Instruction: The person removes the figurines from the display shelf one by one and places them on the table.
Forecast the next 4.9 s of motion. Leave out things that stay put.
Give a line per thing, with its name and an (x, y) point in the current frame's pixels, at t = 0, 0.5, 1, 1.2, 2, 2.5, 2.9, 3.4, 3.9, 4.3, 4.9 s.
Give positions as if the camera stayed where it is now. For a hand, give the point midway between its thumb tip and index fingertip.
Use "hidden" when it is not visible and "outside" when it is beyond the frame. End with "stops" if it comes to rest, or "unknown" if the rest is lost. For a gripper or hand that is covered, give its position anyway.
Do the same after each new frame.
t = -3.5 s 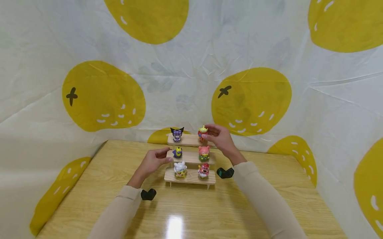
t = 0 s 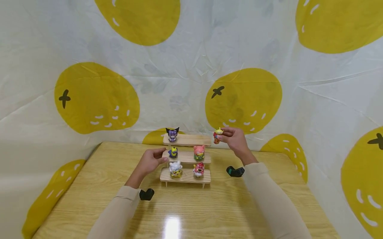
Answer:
red figurine with yellow-green head: (218, 136) (223, 137) (226, 138) (228, 139) (236, 140) (239, 142) (242, 143) (243, 146) (244, 148) (244, 149) (245, 151)
right hand: (224, 133) (229, 134) (233, 135) (235, 136) (243, 137) (246, 140) (248, 141) (250, 143) (250, 145) (251, 147) (251, 148)

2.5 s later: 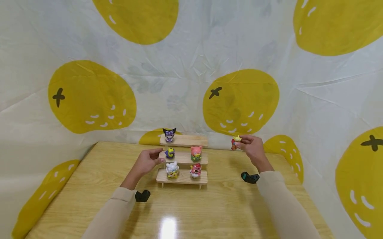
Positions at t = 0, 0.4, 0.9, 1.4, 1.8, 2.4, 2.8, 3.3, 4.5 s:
red figurine with yellow-green head: (236, 143) (239, 144) (240, 146) (241, 149) (241, 150) (242, 152) (242, 152) (242, 153) (241, 157)
right hand: (243, 140) (245, 141) (247, 143) (247, 146) (248, 147) (248, 149) (249, 150) (249, 150) (248, 154)

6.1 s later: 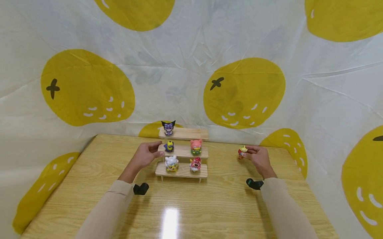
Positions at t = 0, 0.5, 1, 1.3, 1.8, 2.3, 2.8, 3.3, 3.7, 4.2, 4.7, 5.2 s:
right hand: (249, 150) (249, 150) (250, 151) (250, 151) (251, 152) (250, 153) (250, 154) (250, 156) (250, 155) (257, 148) (251, 141) (240, 136)

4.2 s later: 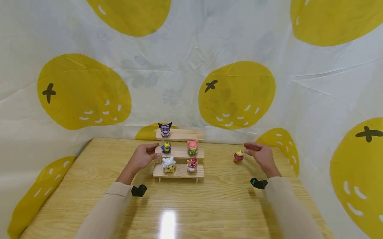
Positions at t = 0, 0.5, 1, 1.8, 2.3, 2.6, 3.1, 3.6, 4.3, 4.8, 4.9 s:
right hand: (251, 147) (245, 140) (235, 136) (223, 132) (213, 130) (209, 128) (201, 126) (194, 126) (188, 127) (184, 126) (183, 126)

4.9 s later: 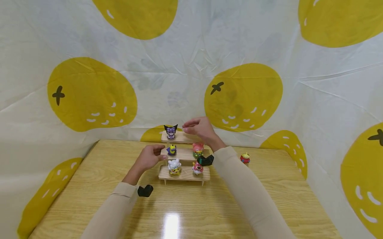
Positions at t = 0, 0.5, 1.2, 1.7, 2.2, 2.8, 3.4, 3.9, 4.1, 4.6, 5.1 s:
purple figurine with black pointed ears: (171, 131) (171, 131) (171, 132) (170, 132) (171, 132) (175, 130) (178, 130) (181, 130) (182, 130) (185, 130) (187, 130)
right hand: (189, 128) (184, 128) (178, 128) (175, 129) (174, 131) (178, 129) (181, 129) (184, 128) (185, 128) (188, 128) (190, 128)

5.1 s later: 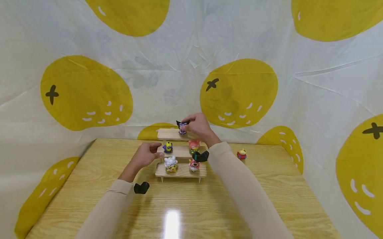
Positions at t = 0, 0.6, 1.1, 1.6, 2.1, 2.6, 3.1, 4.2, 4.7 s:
purple figurine with black pointed ears: (183, 127) (185, 127) (188, 127) (192, 127) (195, 128) (197, 128) (200, 128) (206, 128) (210, 129)
right hand: (186, 125) (188, 125) (191, 125) (196, 126) (198, 126) (201, 126) (204, 126) (210, 126) (214, 126)

